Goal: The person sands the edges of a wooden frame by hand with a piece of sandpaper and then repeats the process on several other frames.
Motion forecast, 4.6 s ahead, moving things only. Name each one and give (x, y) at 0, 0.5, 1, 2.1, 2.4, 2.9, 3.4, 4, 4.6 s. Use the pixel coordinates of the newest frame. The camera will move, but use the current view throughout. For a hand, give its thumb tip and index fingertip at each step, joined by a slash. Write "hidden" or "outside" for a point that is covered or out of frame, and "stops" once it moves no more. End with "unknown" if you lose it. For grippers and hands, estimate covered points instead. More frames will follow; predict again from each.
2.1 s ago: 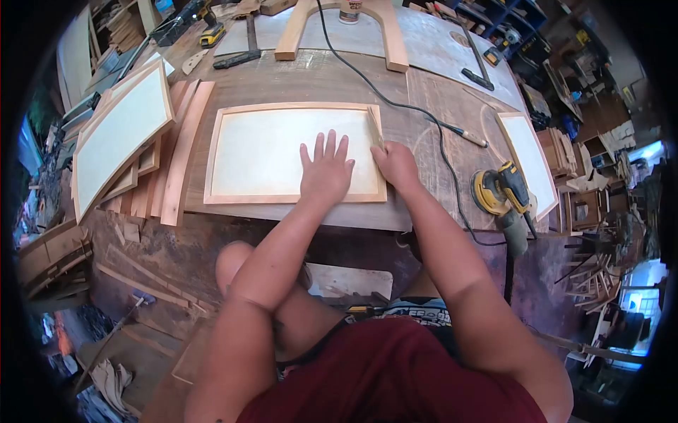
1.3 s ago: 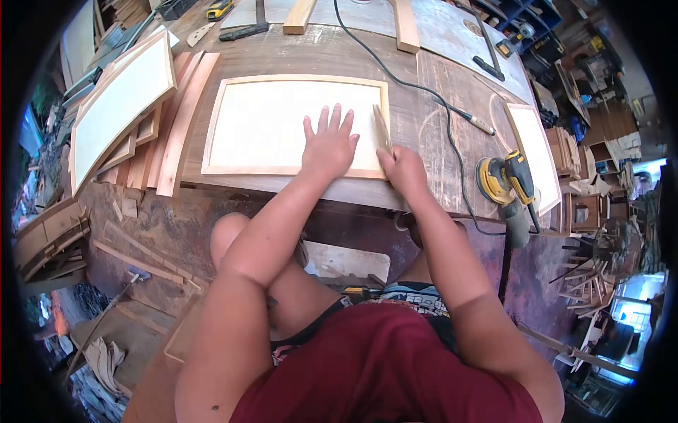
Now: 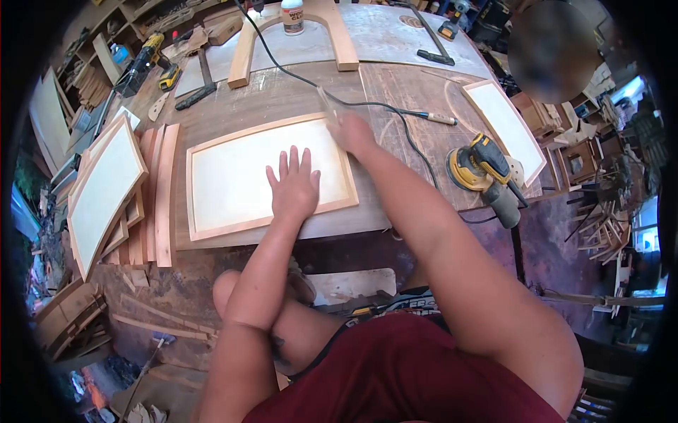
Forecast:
folded piece of sandpaper: (328, 109) (340, 126) (330, 142) (333, 121) (330, 104) (328, 103) (339, 152) (338, 153) (335, 135)
right hand: (329, 125)/(338, 127) (339, 147)/(342, 148) (341, 165)/(344, 165) (333, 141)/(342, 142) (325, 119)/(335, 117) (327, 121)/(337, 123) (339, 172)/(352, 176) (339, 171)/(351, 175) (335, 153)/(345, 158)

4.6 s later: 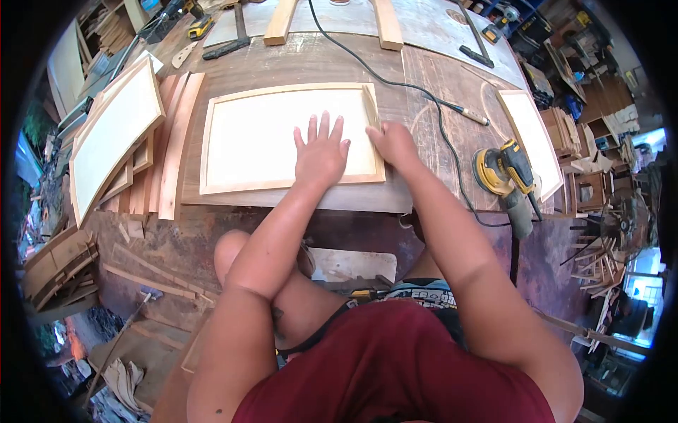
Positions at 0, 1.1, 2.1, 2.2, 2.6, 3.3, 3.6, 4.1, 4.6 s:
wooden frame with white panel: hidden (294, 136) (298, 134) (297, 133) (300, 131) (307, 137) (308, 136) (314, 140) (302, 144)
folded piece of sandpaper: (371, 110) (369, 77) (399, 150) (393, 151) (389, 149) (389, 145) (385, 146) (412, 145) (362, 144)
right hand: (368, 128)/(377, 135) (366, 94)/(374, 99) (394, 165)/(392, 162) (393, 164)/(391, 165) (390, 166)/(389, 169) (389, 166)/(389, 168) (387, 168)/(387, 169) (401, 163)/(395, 160) (391, 154)/(387, 153)

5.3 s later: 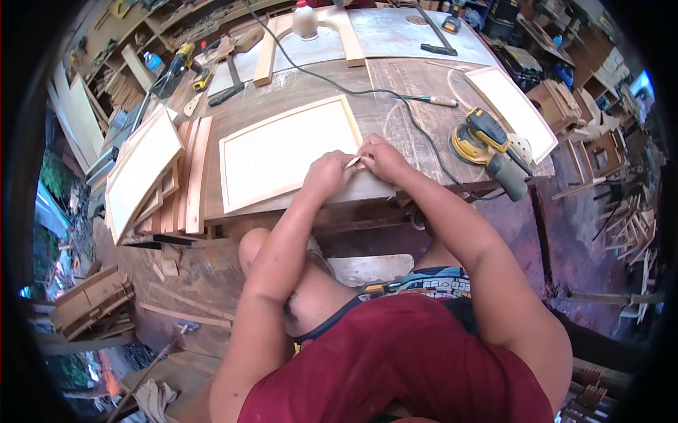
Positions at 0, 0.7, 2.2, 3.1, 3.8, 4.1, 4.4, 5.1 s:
wooden frame with white panel: (289, 151) (300, 149) (299, 147) (301, 146) (297, 147) (289, 149) (292, 150) (318, 145)
folded piece of sandpaper: (353, 162) (356, 167) (351, 170) (357, 169) (324, 181) (359, 171) (354, 173) (339, 177)
left hand: (348, 166)/(352, 159) (360, 170)/(362, 160) (348, 172)/(355, 163) (360, 171)/(365, 161) (322, 182)/(330, 171) (357, 174)/(362, 163) (351, 174)/(358, 165) (338, 175)/(346, 165)
right hand: (361, 158)/(359, 153) (363, 169)/(366, 144) (363, 170)/(366, 143) (362, 170)/(367, 145) (359, 171)/(365, 146) (361, 170)/(363, 146) (359, 171)/(362, 148) (361, 176)/(367, 146)

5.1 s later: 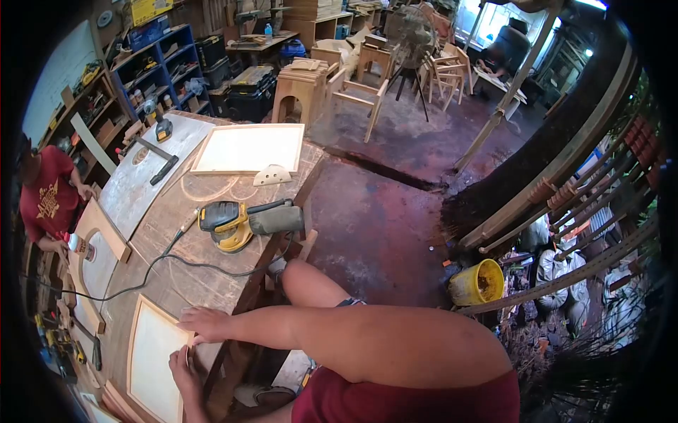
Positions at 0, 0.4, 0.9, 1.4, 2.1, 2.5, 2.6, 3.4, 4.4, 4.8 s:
wooden frame with white panel: (157, 357) (156, 358) (154, 361) (158, 360) (155, 363) (152, 370) (152, 370) stops
folded piece of sandpaper: (191, 357) (192, 345) (189, 366) (185, 389) (189, 344) (188, 363) (187, 370) (188, 342) (185, 405) (187, 373)
left hand: (189, 357)/(185, 346) (192, 344)/(187, 333) (188, 363)/(183, 352) (185, 386)/(181, 376) (191, 345)/(186, 337) (188, 364)/(183, 354) (188, 370)/(182, 360) (191, 342)/(184, 336) (188, 404)/(178, 396) (192, 374)/(181, 366)

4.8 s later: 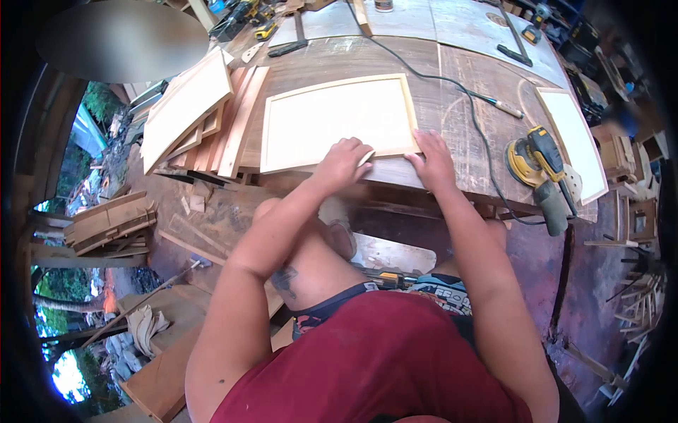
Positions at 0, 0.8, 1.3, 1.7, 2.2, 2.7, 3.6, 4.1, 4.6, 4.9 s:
wooden frame with white panel: (339, 121) (340, 121) (336, 122) (335, 124) (336, 129) (345, 122) (362, 134) (377, 138) (364, 130) (373, 124)
folded piece of sandpaper: (366, 158) (361, 158) (294, 170) (308, 141) (421, 189) (437, 209) (463, 217) (449, 200) (432, 175) (372, 169)
left hand: (368, 164)/(370, 148) (365, 165)/(367, 147) (298, 175)/(302, 158) (307, 145)/(311, 135) (407, 193)/(405, 182) (273, 152)/(264, 136) (325, 168)/(323, 175) (305, 147)/(297, 130) (326, 164)/(313, 160) (310, 134)/(300, 119)
right hand: (408, 153)/(416, 129) (410, 153)/(417, 129) (409, 152)/(417, 129) (405, 153)/(417, 128) (414, 198)/(418, 167) (431, 207)/(425, 186) (466, 206)/(460, 192) (447, 199)/(445, 178) (432, 184)/(427, 161) (387, 171)/(371, 162)

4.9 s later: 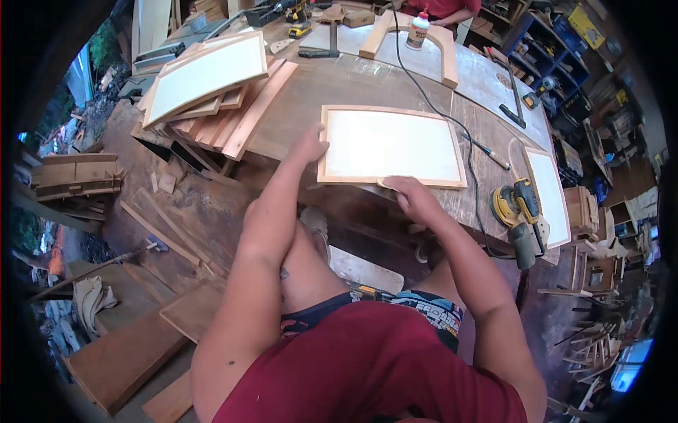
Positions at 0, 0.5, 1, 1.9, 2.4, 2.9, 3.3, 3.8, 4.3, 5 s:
wooden frame with white panel: (392, 146) (378, 142) (375, 142) (379, 142) (378, 142) (379, 141) (384, 139) stops
folded piece of sandpaper: (387, 184) (342, 177) (357, 185) (365, 177) (371, 179) (368, 181) (375, 181) (375, 181) (376, 180) (381, 180)
right hand: (400, 189)/(388, 178) (350, 188)/(339, 174) (364, 187)/(351, 178) (333, 182)/(326, 171) (337, 179)/(333, 173) (333, 181)/(327, 172) (340, 183)/(336, 174) (340, 182)/(336, 174) (337, 183)/(336, 174) (342, 184)/(342, 176)

